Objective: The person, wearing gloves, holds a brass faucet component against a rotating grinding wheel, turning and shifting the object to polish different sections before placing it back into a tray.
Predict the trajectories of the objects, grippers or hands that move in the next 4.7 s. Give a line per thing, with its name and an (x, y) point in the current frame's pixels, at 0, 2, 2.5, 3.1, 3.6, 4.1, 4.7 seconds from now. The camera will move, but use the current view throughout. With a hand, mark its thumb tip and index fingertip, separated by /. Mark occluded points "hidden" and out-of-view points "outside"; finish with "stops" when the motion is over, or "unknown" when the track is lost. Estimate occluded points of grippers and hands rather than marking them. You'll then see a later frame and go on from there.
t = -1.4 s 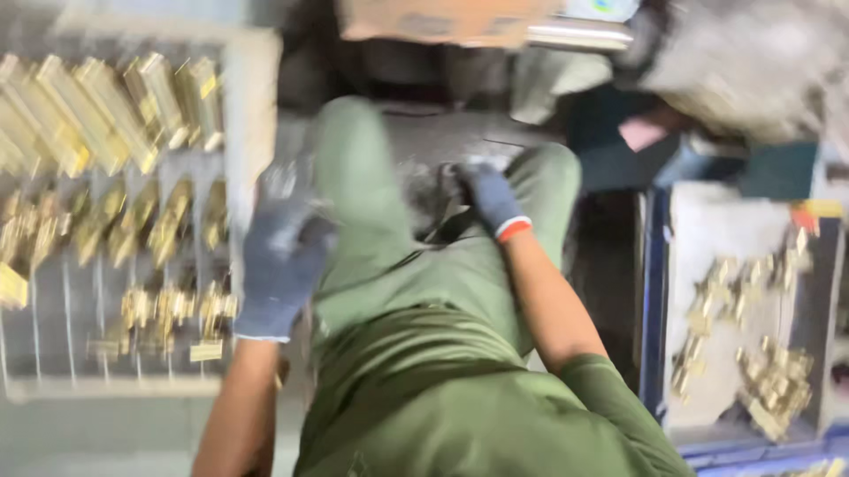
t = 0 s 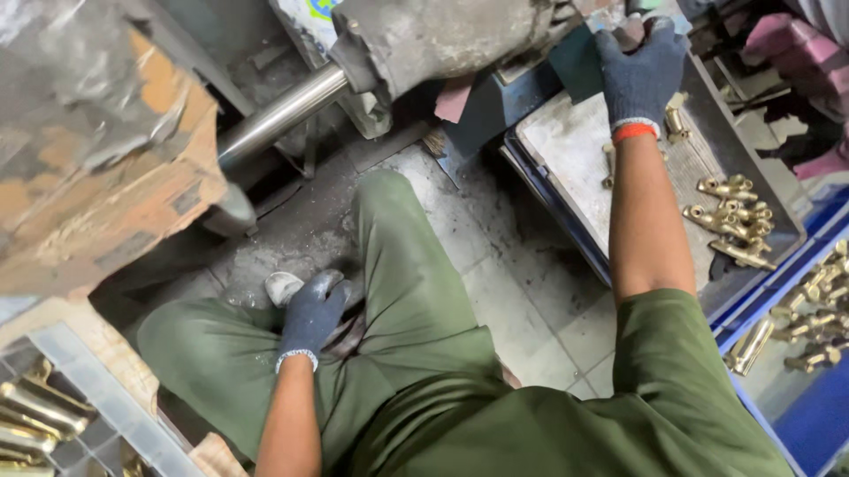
brass cross-shaped faucet body: (677, 232) (677, 232) (694, 220) (737, 215) (430, 330) (277, 231) (293, 207)
left hand: (344, 283)/(339, 271) (369, 266)/(368, 260) (376, 243)/(370, 242) (396, 232)/(388, 225) (385, 338)/(377, 309) (241, 251)/(237, 243) (276, 222)/(229, 205)
right hand: (607, 35)/(648, 23) (699, 103)/(698, 115) (690, 215)/(714, 217) (714, 225)/(714, 216) (458, 289)/(440, 305) (308, 203)/(299, 197) (304, 198)/(303, 199)

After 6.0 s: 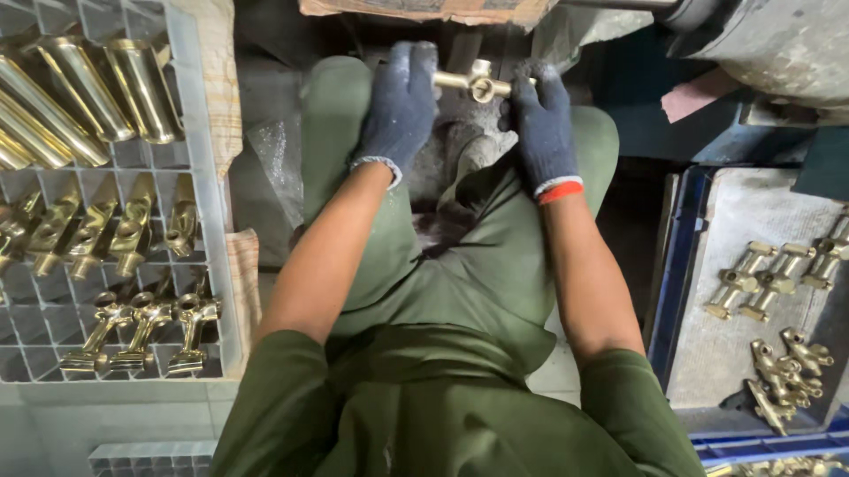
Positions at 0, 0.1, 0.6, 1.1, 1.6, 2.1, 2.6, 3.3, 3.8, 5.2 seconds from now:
brass cross-shaped faucet body: (480, 83) (475, 75) (466, 83) (474, 89) (481, 143) (440, 216) (421, 198) (451, 218) (432, 61) (466, 89)
left hand: (431, 49)/(433, 63) (425, 55)/(422, 65) (439, 99)/(454, 103) (457, 135)/(472, 138) (435, 179)/(435, 156) (372, 187)/(393, 171) (363, 196)/(366, 155) (461, 273)/(436, 191) (440, 71)/(419, 17) (445, 117)/(453, 100)
right hand: (521, 76)/(518, 69) (519, 72)/(519, 59) (499, 53)/(499, 30) (499, 47)/(496, 43) (527, 151)/(552, 111) (525, 256)/(515, 208) (514, 212)/(513, 165) (481, 213)/(478, 181) (445, 85)/(436, 74) (509, 69)/(515, 37)

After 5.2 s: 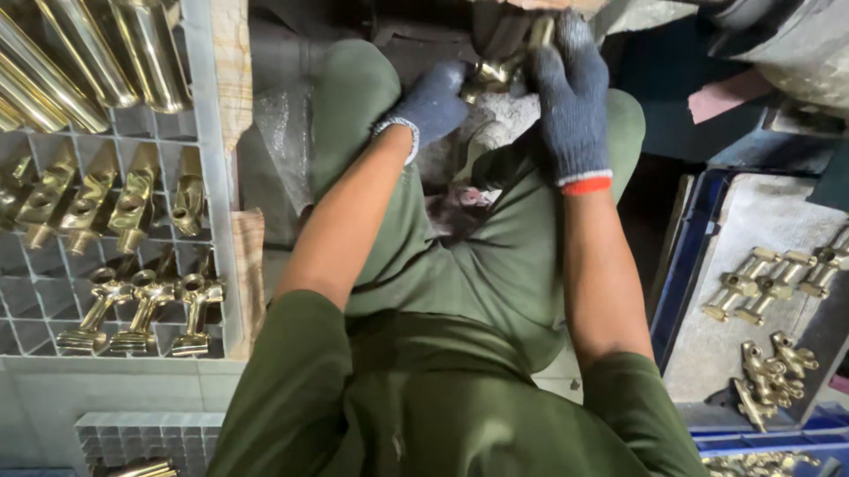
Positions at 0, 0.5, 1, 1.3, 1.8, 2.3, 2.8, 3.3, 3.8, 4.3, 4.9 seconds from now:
brass cross-shaped faucet body: (499, 72) (501, 78) (520, 135) (454, 199) (499, 250) (462, 115) (472, 44) (475, 61) (459, 45) (522, 76) (500, 71)
left hand: (466, 99)/(476, 81) (486, 132)/(468, 149) (464, 150)/(461, 154) (445, 210)/(445, 168) (489, 254)/(500, 198) (402, 101)/(407, 102) (449, 40)/(429, 25) (476, 28)/(471, 11) (443, 3)/outside (477, 50)/(479, 50) (476, 73)/(493, 81)
right hand: (547, 54)/(557, 17) (523, 38)/(518, 36) (575, 117)/(555, 114) (492, 257)/(483, 231) (573, 272)/(557, 226) (539, 128)/(519, 116) (528, 19)/(510, 28) (468, 86)/(456, 87) (478, 84)/(471, 94) (560, 89)/(556, 67) (533, 66)/(569, 12)

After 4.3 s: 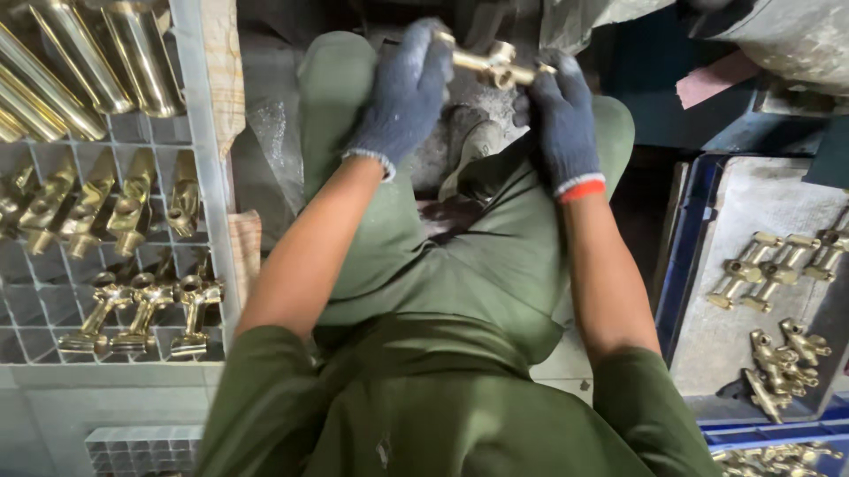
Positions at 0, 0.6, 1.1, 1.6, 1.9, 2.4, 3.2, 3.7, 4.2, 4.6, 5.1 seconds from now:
brass cross-shaped faucet body: (499, 66) (481, 67) (480, 65) (482, 87) (439, 152) (437, 41) (477, 89) (467, 65) (459, 111) (464, 181) (463, 188)
left hand: (451, 42)/(454, 43) (461, 74)/(478, 80) (465, 113)/(462, 131) (447, 137)/(450, 138) (374, 155)/(375, 115) (386, 41)/(391, 42) (413, 91)/(424, 64) (409, 34)/(423, 46) (392, 114)/(393, 95) (464, 238)/(428, 167) (449, 231)/(418, 165)
right hand: (537, 78)/(533, 58) (507, 55)/(537, 0) (522, 4)/(513, 12) (519, 58)/(513, 47) (520, 160)/(518, 118) (509, 23)/(497, 38) (543, 66)/(522, 89) (526, 37)/(511, 61) (520, 91)/(496, 88) (528, 175)/(501, 132) (534, 196)/(505, 153)

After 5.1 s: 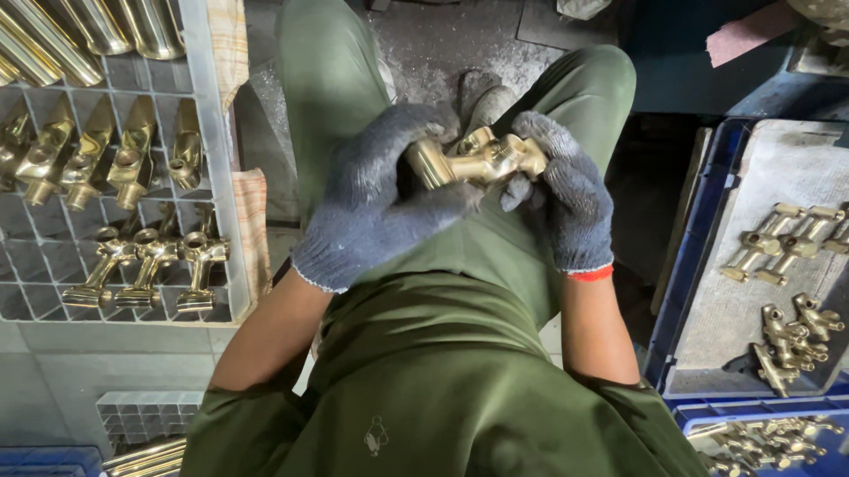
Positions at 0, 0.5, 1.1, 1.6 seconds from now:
brass cross-shaped faucet body: (486, 158) (457, 40) (446, 7) (491, 157)
left hand: (470, 201)/(440, 127) outside outside (469, 214)/(442, 121)
right hand: (561, 170)/(530, 123) (473, 105)/(464, 100) (471, 52)/(462, 63) (549, 178)/(540, 111)

